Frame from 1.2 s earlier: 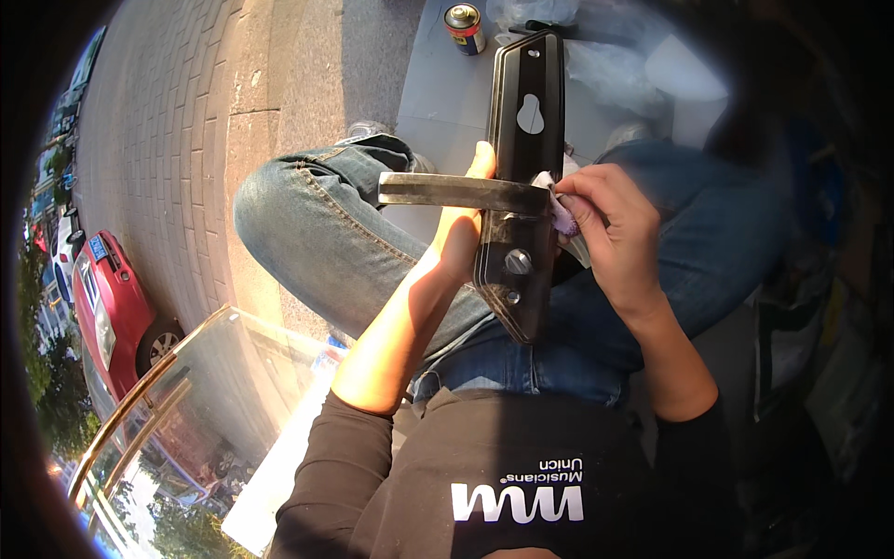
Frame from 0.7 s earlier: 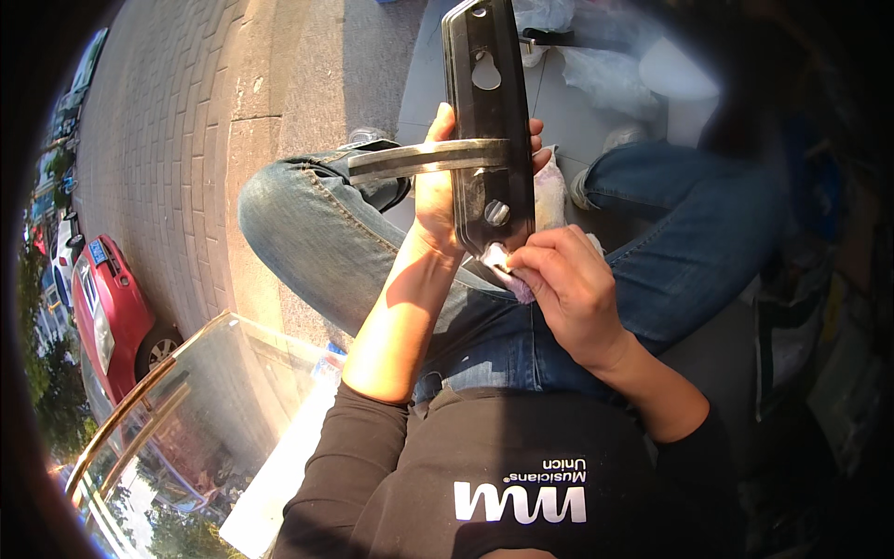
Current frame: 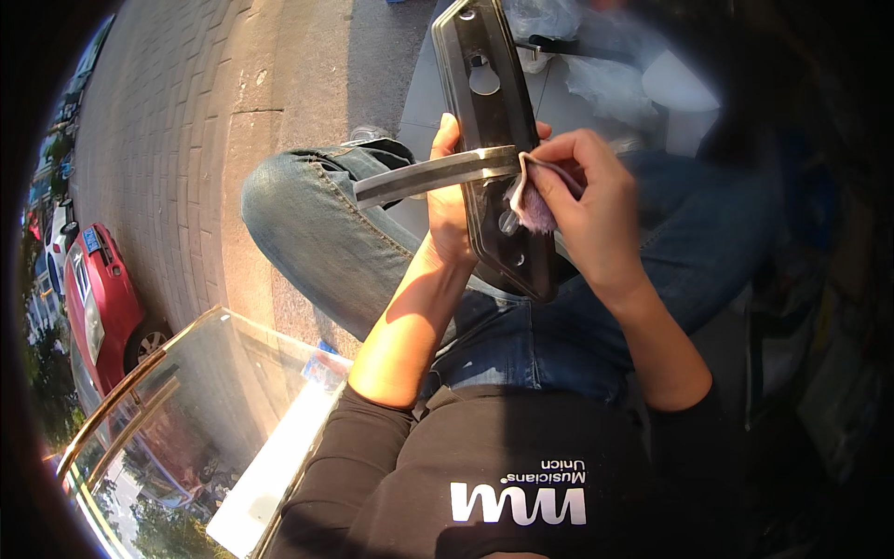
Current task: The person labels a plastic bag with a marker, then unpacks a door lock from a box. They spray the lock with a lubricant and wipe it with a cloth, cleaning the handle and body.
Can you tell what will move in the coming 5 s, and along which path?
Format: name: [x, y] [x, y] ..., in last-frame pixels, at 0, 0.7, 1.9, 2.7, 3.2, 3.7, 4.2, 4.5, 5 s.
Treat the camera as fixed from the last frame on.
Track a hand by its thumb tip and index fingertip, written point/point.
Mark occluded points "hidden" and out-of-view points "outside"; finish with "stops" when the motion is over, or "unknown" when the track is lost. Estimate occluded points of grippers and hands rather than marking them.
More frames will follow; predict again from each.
black door lock plate with lever handle: [493, 143] [492, 151] [443, 204] [487, 159] [484, 132] [466, 111] [488, 126] [491, 130] [506, 151]
stained pale purple cloth: [539, 196] [533, 164] [650, 139] [600, 70] [550, 78] [571, 155] [519, 143] [516, 140] [578, 151]
left hand: [448, 119]/[525, 111] [435, 144]/[524, 138] [350, 78]/[524, 121] [435, 151]/[525, 152] [428, 119]/[525, 120] [405, 103]/[509, 95] [427, 108]/[531, 99] [433, 124]/[524, 112] [450, 149]/[545, 161]
right hand: [534, 169]/[543, 162] [527, 153]/[550, 129] [631, 107]/[608, 112] [616, 30]/[595, 34] [512, 23]/[496, 25] [639, 160]/[615, 150] [531, 119]/[549, 90] [530, 157]/[535, 135] [573, 140]/[560, 134]

